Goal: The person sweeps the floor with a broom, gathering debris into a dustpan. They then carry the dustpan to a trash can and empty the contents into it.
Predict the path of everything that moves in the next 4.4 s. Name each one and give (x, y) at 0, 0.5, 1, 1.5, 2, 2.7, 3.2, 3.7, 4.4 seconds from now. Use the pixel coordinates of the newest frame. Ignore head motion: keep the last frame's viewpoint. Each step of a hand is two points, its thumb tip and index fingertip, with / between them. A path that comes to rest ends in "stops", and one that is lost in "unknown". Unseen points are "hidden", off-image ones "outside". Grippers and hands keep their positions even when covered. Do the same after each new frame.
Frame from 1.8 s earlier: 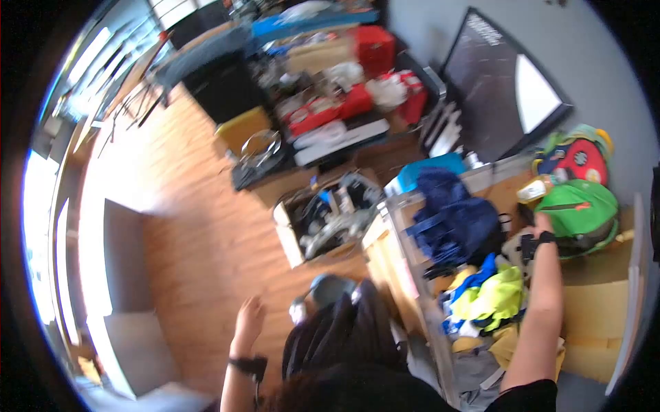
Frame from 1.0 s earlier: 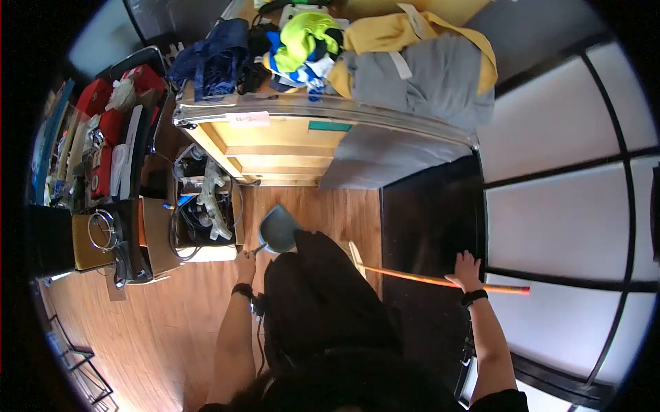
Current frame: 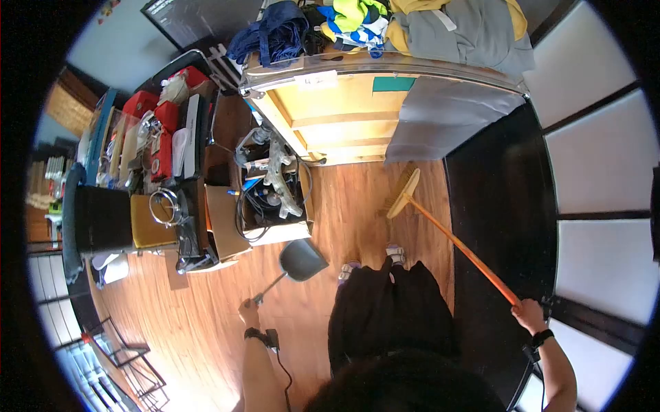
broom with orange handle: (459, 244) (366, 245) (351, 241) (380, 316) (368, 281) (410, 389) (402, 295) (442, 248) (474, 260)
left hand: (250, 300)/(250, 298) (269, 281)/(272, 282) (348, 255)/(348, 258) (378, 334)/(375, 336) (360, 287)/(360, 287) (401, 395)/(400, 394) (394, 294)/(394, 294) (429, 270)/(430, 268) (456, 275)/(455, 274)
right hand: (513, 310)/(520, 313) (391, 319)/(392, 321) (362, 310)/(355, 296) (381, 401)/(378, 386) (372, 350)/(377, 344) outside (411, 363)/(414, 360) (463, 311)/(461, 306) (493, 313)/(491, 310)

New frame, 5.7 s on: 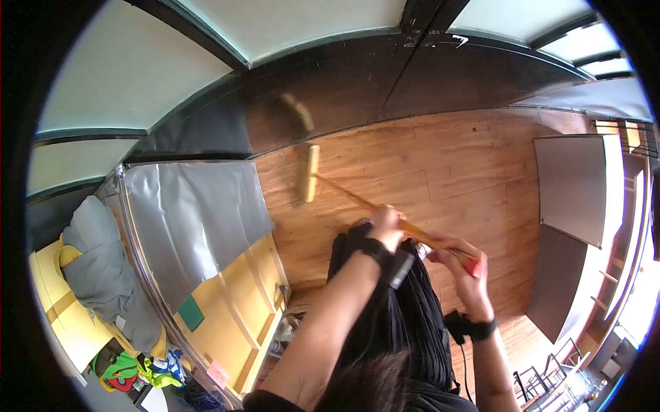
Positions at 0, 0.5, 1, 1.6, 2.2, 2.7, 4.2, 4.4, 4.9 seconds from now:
broom with orange handle: (369, 206) (448, 240) (367, 246) (369, 243) (344, 203) (390, 200) (502, 258) (470, 242) (535, 271)
left hand: (393, 207)/(393, 209) (488, 254)/(486, 256) (390, 245)/(385, 247) (395, 232)/(392, 234) (333, 199)/(335, 198) (400, 210)/(397, 208) (496, 267)/(493, 268) (451, 240)/(451, 245) (529, 277)/(528, 279)
right hand: (444, 252)/(438, 243) (552, 324)/(546, 315) (434, 297)/(433, 291) (471, 277)/(465, 271) (379, 197)/(373, 197) (464, 245)/(459, 238) (548, 315)/(544, 311) (515, 288)/(513, 283) (567, 318)/(566, 315)

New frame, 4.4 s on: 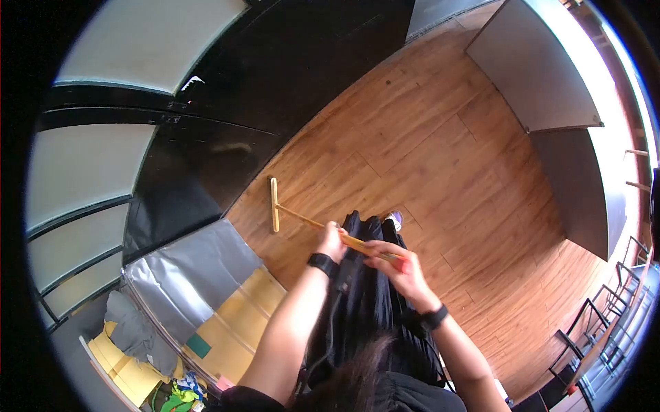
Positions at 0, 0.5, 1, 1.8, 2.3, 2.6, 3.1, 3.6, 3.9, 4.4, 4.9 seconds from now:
broom with orange handle: (317, 225) (448, 216) (427, 222) (490, 204) (421, 144) (473, 155) (474, 127) (469, 78) (477, 117) (475, 153) (476, 174)
left hand: (336, 223)/(336, 228) (469, 221)/(470, 224) (448, 221)/(447, 227) (501, 216)/(498, 220) (424, 164)/(424, 168) (487, 193)/(483, 200) (475, 161)/(472, 165) (466, 103)/(467, 109) (465, 147)/(465, 151) (474, 205)/(468, 207) (460, 189)/(455, 192)
right hand: (377, 261)/(374, 255) (523, 279)/(520, 273) (527, 295)/(518, 286) (554, 286)/(551, 279) (487, 201)/(485, 196) (560, 251)/(555, 245) (535, 189)/(533, 184) (522, 134)/(519, 129) (518, 177)/(518, 172) (533, 273)/(528, 268) (534, 233)/(534, 229)

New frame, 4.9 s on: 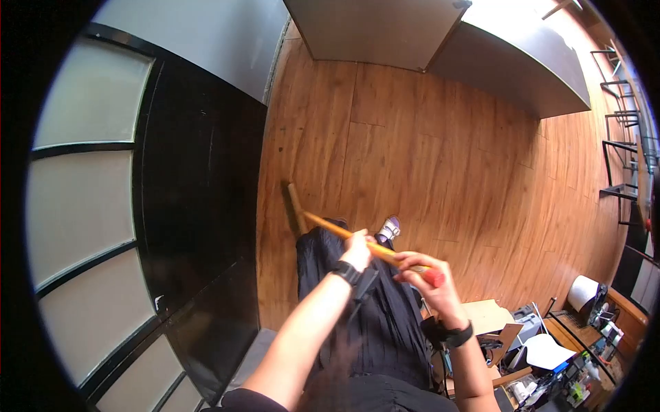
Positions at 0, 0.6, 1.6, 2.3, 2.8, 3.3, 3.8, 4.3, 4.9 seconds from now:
broom with orange handle: (343, 233) (488, 205) (451, 138) (308, 40) (377, 14) (408, 42) (493, 135) (482, 157) (531, 183)
left hand: (364, 228)/(361, 235) (503, 205)/(499, 211) (472, 165)/(470, 167) (329, 62)/(329, 65) (413, 43)/(415, 49) (415, 76)/(418, 79) (497, 180)/(486, 180) (457, 181)/(457, 182) (512, 207)/(507, 209)
right hand: (408, 273)/(404, 270) (563, 276)/(561, 268) (524, 177)/(523, 171) (360, 17)/(357, 15) outside (461, 51)/(462, 48) (565, 221)/(562, 218) (526, 218)/(528, 213) (560, 268)/(559, 264)

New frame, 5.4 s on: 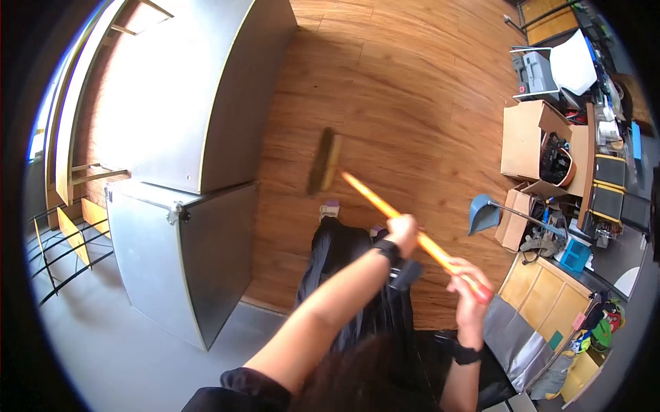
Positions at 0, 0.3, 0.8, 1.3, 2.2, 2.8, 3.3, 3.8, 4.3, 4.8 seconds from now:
broom with orange handle: (390, 211) (405, 197) (331, 107) (416, 67) (448, 56) outside outside (455, 60) (500, 39) (518, 50)
left hand: (410, 216)/(412, 219) (441, 211)/(442, 218) (349, 121)/(355, 125) (461, 112)/(458, 120) (470, 114)/(465, 122) outside (434, 22)/(438, 24) (445, 99)/(441, 105) (483, 68)/(482, 70) (483, 70)/(483, 70)
right hand: (458, 277)/(457, 273) (498, 303)/(497, 295) (398, 133)/(395, 129) (557, 120)/(548, 123) (527, 63)/(520, 67) outside outside (482, 40)/(477, 46) (540, 42)/(535, 49) (556, 50)/(555, 50)

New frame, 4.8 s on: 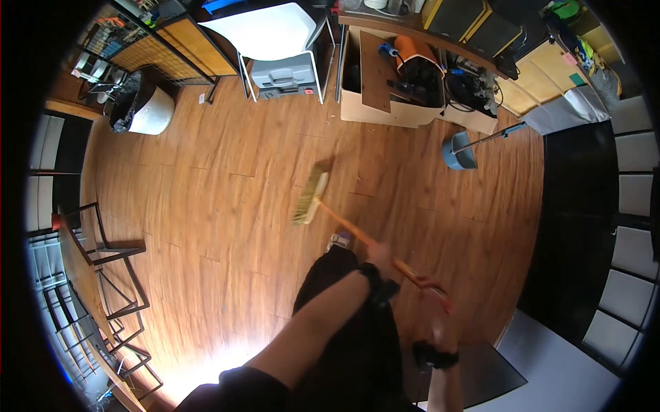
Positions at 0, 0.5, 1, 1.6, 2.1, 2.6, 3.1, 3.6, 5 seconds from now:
broom with orange handle: (366, 239) (438, 248) (316, 140) (313, 138) (326, 153) (327, 127) (319, 102) (304, 72) (322, 133)
left hand: (388, 261)/(385, 258) (455, 290)/(451, 291) (340, 179)/(338, 178) (337, 192)/(335, 192) (343, 207)/(344, 207) (332, 219)/(337, 209) (338, 158)/(327, 135) (309, 98)/(307, 94) (335, 209)/(336, 202)
right hand: (432, 291)/(428, 287) (515, 325)/(512, 322) (409, 173)/(390, 170) (344, 173)/(343, 176) (334, 192)/(336, 200) (324, 225)/(328, 234) (312, 182)/(314, 189) (280, 107)/(280, 113) (317, 215)/(319, 222)

